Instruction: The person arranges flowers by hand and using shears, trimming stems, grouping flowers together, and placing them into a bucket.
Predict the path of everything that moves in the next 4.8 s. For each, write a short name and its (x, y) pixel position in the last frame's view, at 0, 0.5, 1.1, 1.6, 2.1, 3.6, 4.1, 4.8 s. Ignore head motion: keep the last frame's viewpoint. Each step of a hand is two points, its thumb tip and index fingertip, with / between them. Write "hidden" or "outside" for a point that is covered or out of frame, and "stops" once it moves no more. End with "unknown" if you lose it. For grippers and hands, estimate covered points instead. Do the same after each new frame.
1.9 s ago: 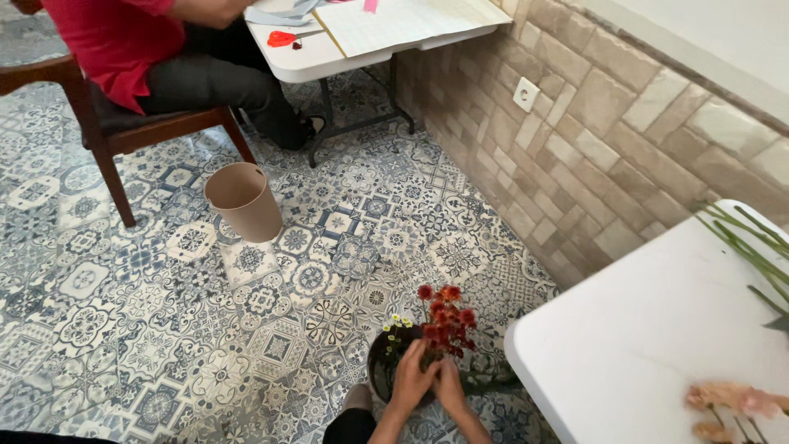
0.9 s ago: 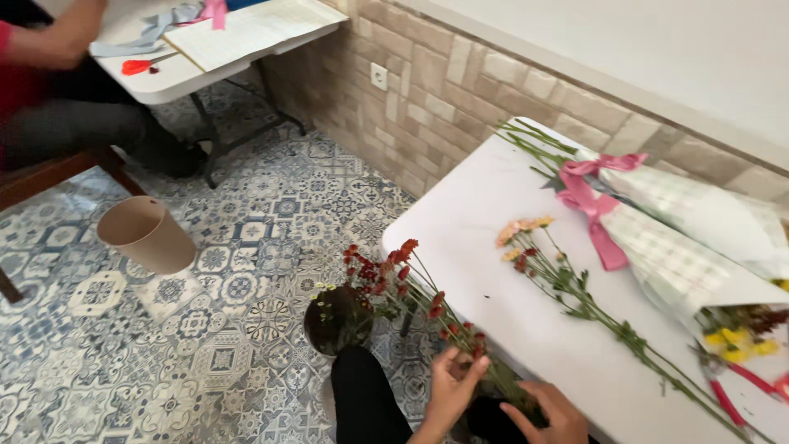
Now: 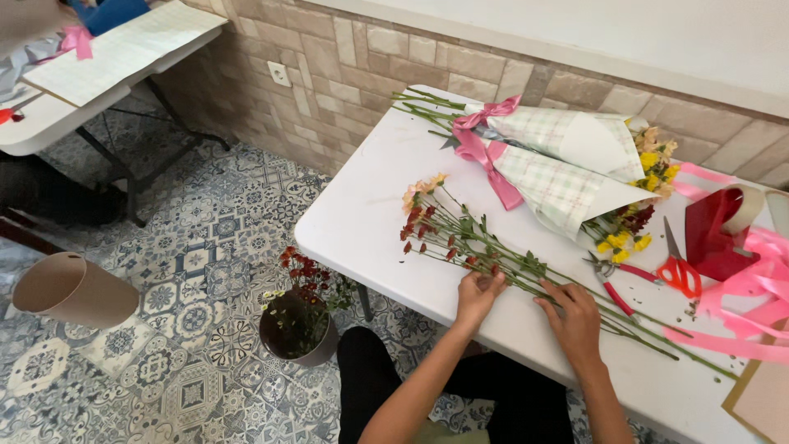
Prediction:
red-handled pruning shears: (613, 277) (613, 277) (620, 277) (635, 271) (736, 369) (695, 371) (691, 368) (682, 307)
peach flower stem: (515, 258) (515, 258) (515, 258) (515, 258) (483, 251) stops
left hand: (505, 274)/(500, 278) (549, 298)/(546, 292) (556, 303)/(558, 293) (552, 300)/(555, 290) (547, 286)/(560, 284) (548, 285)/(568, 286) (550, 283)/(563, 286) (557, 287)/(568, 288)
right hand: (536, 298)/(541, 281) (548, 299)/(550, 285) (614, 299)/(642, 264) (623, 296)/(656, 261) (745, 372)/(715, 356) (688, 373)/(678, 380) (688, 372)/(685, 381) (668, 314)/(698, 297)

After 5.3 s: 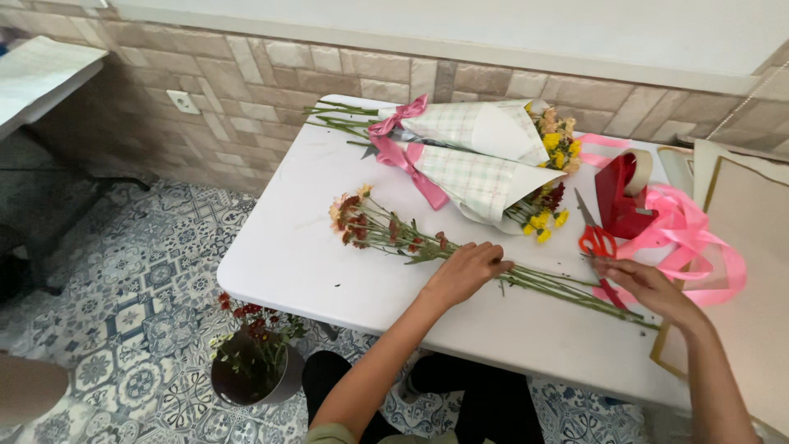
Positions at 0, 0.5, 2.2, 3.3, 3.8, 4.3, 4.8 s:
rust-red small-bloom flower stem: (440, 248) (449, 232) hidden hidden hidden hidden hidden
orange-red flower stem: (237, 311) (237, 311) (237, 311) (245, 319) (274, 302) (259, 305) (250, 300)
dark crimson flower stem: (259, 324) (259, 324) (259, 324) (247, 339) (237, 333) (234, 336) (229, 331)
left hand: (490, 264)/(508, 262) (484, 255)/(499, 253) (246, 327)/(243, 326) (242, 340)/(243, 339) (241, 335)/(239, 330) (237, 331)/(222, 326) (245, 333)/(239, 324)
right hand: (611, 270)/(597, 265) (536, 282)/(528, 267) unknown

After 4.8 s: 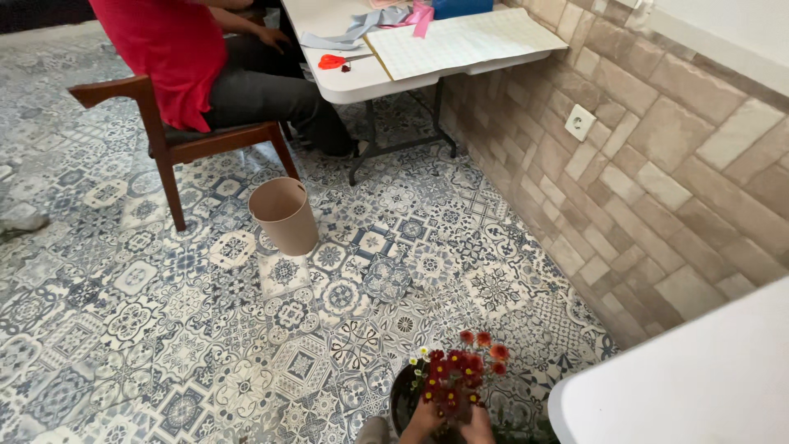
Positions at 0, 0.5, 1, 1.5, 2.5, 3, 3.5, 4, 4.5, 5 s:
orange-red flower stem: (483, 364) (505, 377) (503, 368) (504, 371) (547, 383) outside outside outside outside outside
dark crimson flower stem: (449, 384) (448, 378) (422, 350) (426, 348) (477, 415) outside outside outside outside outside
left hand: (463, 408)/(463, 389) (453, 383)/(451, 373) (436, 365)/(440, 360) (439, 361)/(443, 356) outside/(517, 438) outside outside outside outside outside
right hand: (448, 419)/(455, 395) (468, 392)/(472, 397) (487, 387)/(477, 391) (492, 383)/(496, 385) outside outside outside outside outside outside

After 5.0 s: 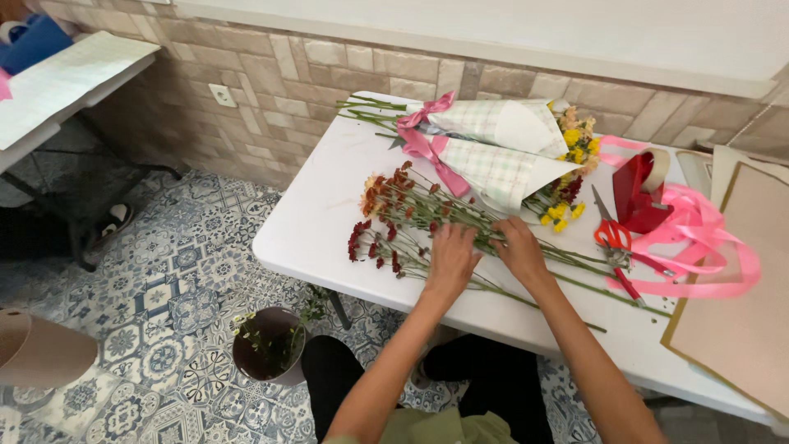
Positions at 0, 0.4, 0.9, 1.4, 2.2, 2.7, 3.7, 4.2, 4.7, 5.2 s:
red-handled pruning shears: (624, 266) (624, 266) (624, 266) (644, 268) (628, 304) (629, 303) (640, 312) (643, 330) (646, 335) (627, 331)
orange-red flower stem: (454, 217) (444, 215) (438, 210) (436, 206) (437, 208) (437, 211) (437, 207) (442, 213) stops
left hand: (481, 253)/(474, 231) (484, 229)/(487, 229) (480, 224)/(488, 221) (478, 217)/(486, 219) (477, 220)/(489, 219) (474, 224)/(487, 224) (477, 225)/(484, 227) (483, 239)/(492, 213) (511, 290)/(514, 287) (498, 262)/(517, 265)
right hand: (492, 242)/(493, 226) (551, 232)/(555, 225) (619, 297)/(639, 258) (625, 288)/(665, 260) (621, 307)/(618, 293) (620, 307)/(622, 293) (625, 317)/(620, 314) (635, 327)/(623, 326) (636, 336)/(632, 319) (612, 338)/(616, 312)

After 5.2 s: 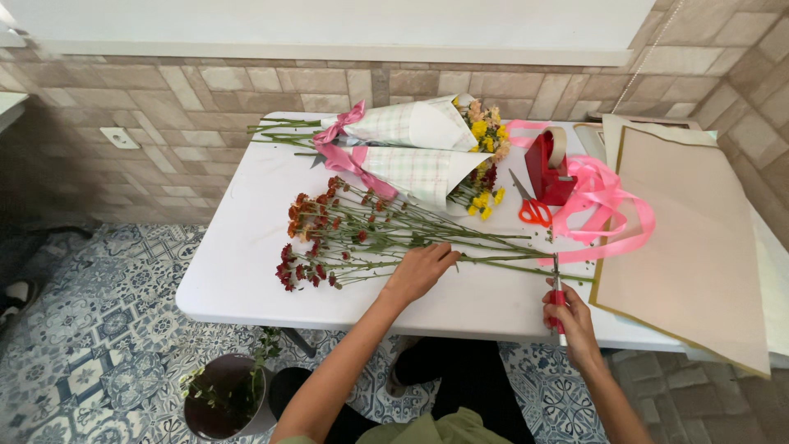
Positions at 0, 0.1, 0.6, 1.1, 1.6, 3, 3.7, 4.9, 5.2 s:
red-handled pruning shears: (558, 297) (557, 298) (554, 299) (555, 296) (555, 297) (534, 219) (529, 225) stops
rust-red small-bloom flower stem: (383, 210) (383, 210) (383, 210) (383, 210) (383, 210) (384, 224) (405, 210) stops
orange-red flower stem: (375, 226) (375, 226) (375, 226) (375, 226) (375, 226) (375, 231) (374, 242) (372, 265) (374, 258)
dark crimson flower stem: (380, 265) (380, 265) (379, 266) (379, 265) (371, 266) (378, 242) (383, 264) (379, 281) (379, 277)
left hand: (435, 259)/(452, 257) (433, 259)/(452, 257) (432, 260)/(451, 257) (431, 260)/(452, 258) (444, 257)/(445, 260) (461, 261)/(461, 253) (458, 277)/(455, 273) (458, 297)/(454, 293) (462, 287)/(463, 280)
right hand: (548, 306)/(547, 281) (547, 307)/(547, 281) (544, 308)/(544, 281) (545, 305)/(543, 280) (545, 309)/(546, 291) (525, 239)/(537, 207) (515, 247)/(513, 227) (509, 263)/(504, 259) (490, 276)/(483, 273)

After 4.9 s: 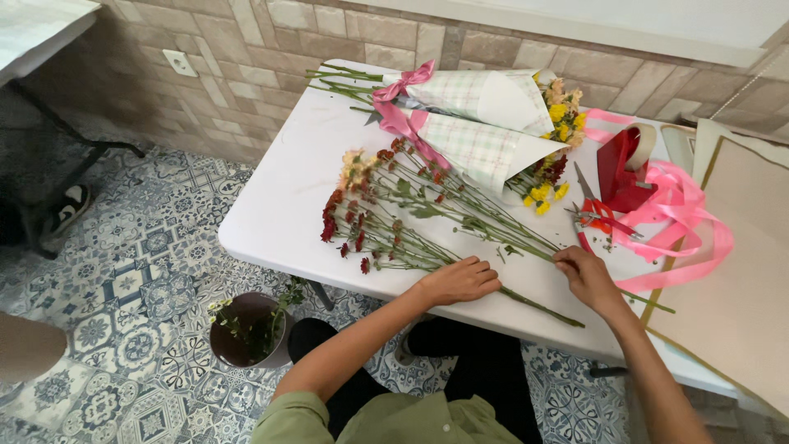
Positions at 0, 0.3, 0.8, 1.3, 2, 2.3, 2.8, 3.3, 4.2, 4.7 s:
peach flower stem: (450, 213) (451, 225) (447, 229) (450, 222) (460, 190) stops
orange-red flower stem: (413, 237) (416, 230) (412, 227) (412, 226) (445, 193) stops
dark crimson flower stem: (417, 255) (418, 250) (420, 244) (429, 240) (447, 215) stops
white daisy stem: (290, 294) (290, 294) (290, 294) (290, 294) (290, 294) (290, 294) (287, 293) (242, 260) (212, 272) (183, 283)
left hand: (496, 287)/(493, 282) (502, 278)/(504, 270) (506, 266)/(506, 263) (509, 276)/(512, 251) (315, 288)/(317, 283) (268, 321)/(269, 316) (269, 343)/(273, 337) (251, 324)/(242, 316) (233, 303)/(203, 294) (222, 301)/(201, 294)
right hand: (558, 263)/(553, 257) (533, 271)/(526, 268) (532, 254)/(526, 251) (529, 252)/(526, 247) (315, 275)/(307, 271) (283, 302)/(278, 299) (283, 286)/(289, 287) (239, 282)/(250, 290) (225, 288)/(229, 293) (202, 296)/(214, 292)

